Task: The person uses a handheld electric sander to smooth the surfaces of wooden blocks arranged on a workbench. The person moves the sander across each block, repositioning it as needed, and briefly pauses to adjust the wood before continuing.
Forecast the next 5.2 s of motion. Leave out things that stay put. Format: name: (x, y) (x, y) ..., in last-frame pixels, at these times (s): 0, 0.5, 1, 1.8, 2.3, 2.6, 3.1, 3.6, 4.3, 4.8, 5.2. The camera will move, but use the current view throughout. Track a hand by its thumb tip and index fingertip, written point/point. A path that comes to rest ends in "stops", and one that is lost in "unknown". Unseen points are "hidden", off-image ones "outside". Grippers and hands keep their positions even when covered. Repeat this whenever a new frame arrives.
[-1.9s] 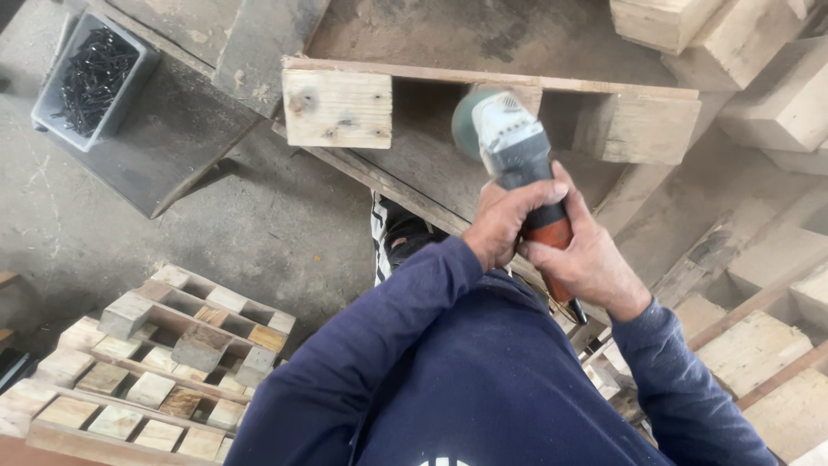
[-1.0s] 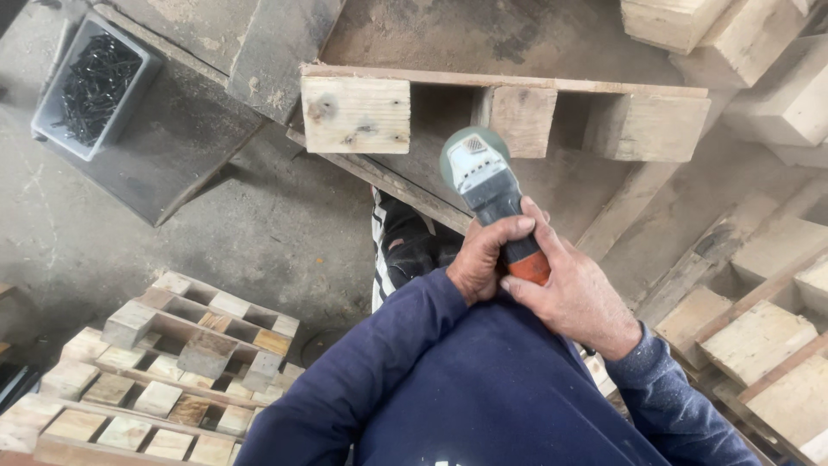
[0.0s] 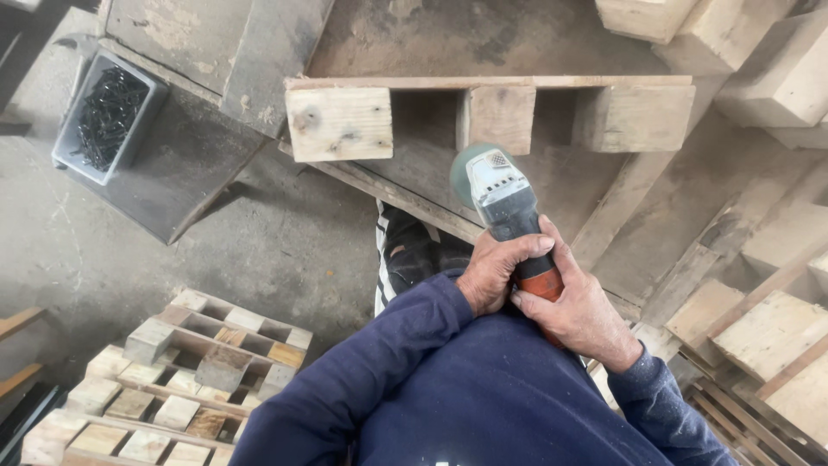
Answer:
handheld electric sander: (512, 220) (528, 170) (526, 217) (569, 218) (556, 189) (454, 209) (411, 173) (405, 198) (405, 212) (565, 219) (650, 205)
left hand: (542, 236)/(541, 222) (559, 187)/(555, 173) (561, 232)/(555, 217) (591, 249)/(587, 239) (576, 217)/(575, 212) (484, 237)/(484, 220) (436, 201)/(445, 188) (429, 218)/(437, 204) (429, 236)/(435, 224) (590, 261)/(584, 238) (677, 241)/(661, 219)
right hand: (518, 294)/(548, 211) (536, 245)/(565, 161) (539, 286)/(561, 204) (539, 287)/(595, 226) (523, 260)/(584, 200) (450, 289)/(496, 213) (409, 257)/(452, 175) (399, 273)/(449, 192) (394, 289)/(443, 215) (530, 279)/(579, 220) (617, 255)/(658, 210)

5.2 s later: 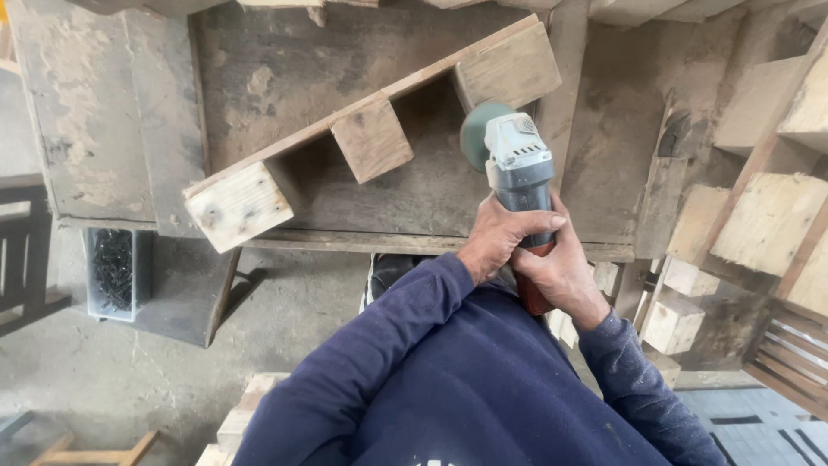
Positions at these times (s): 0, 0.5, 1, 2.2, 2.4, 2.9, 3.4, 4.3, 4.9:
handheld electric sander: (523, 189) (522, 150) (517, 129) (520, 126) (525, 119) (531, 140) (519, 157) (535, 182) (582, 170)
left hand: (553, 217)/(543, 195) (551, 159)/(547, 155) (547, 149)/(545, 145) (554, 129)/(549, 130) (561, 128)/(557, 130) (569, 137)/(562, 135) (553, 164)/(549, 161) (571, 192)/(566, 184) (616, 184)/(611, 179)
right hand: (508, 250)/(544, 185) (522, 218)/(559, 143) (524, 203)/(554, 130) (527, 188)/(559, 123) (535, 183)/(565, 114) (541, 196)/(566, 120) (533, 216)/(556, 140) (547, 245)/(571, 171) (582, 233)/(618, 165)

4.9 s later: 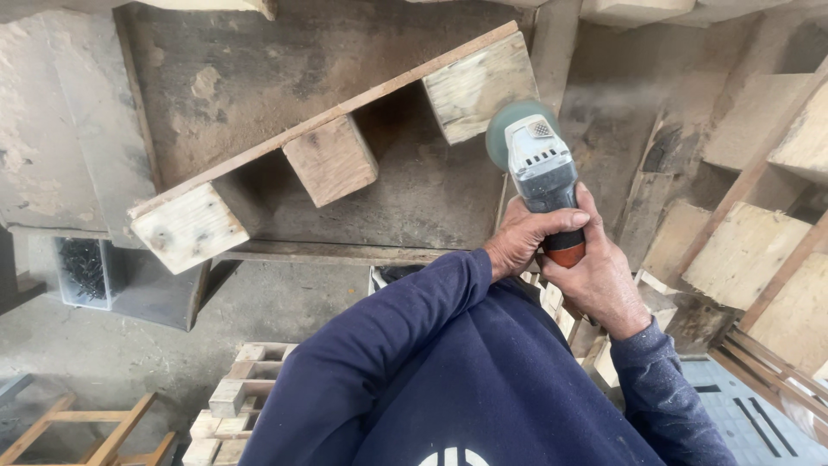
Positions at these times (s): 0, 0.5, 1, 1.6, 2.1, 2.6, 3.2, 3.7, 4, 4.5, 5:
handheld electric sander: (549, 189) (564, 171) (503, 189) (567, 162) (511, 181) (551, 139) (540, 137) (526, 151) (522, 148) (527, 160) (544, 127)
left hand: (579, 214)/(581, 200) (594, 201)/(596, 184) (537, 211)/(536, 193) (599, 188)/(599, 175) (551, 199)/(551, 186) (586, 166)/(580, 159) (580, 149)/(575, 138) (565, 152)/(556, 136) (558, 154)/(544, 133) (566, 162)/(563, 150) (578, 159)/(575, 149)
right hand: (543, 258)/(590, 184) (553, 247)/(606, 172) (512, 261)/(544, 179) (563, 236)/(611, 160) (527, 254)/(557, 172) (553, 220)/(598, 144) (542, 209)/(583, 122) (529, 213)/(571, 123) (527, 217)/(567, 125) (534, 221)/(575, 132) (543, 215)/(591, 135)

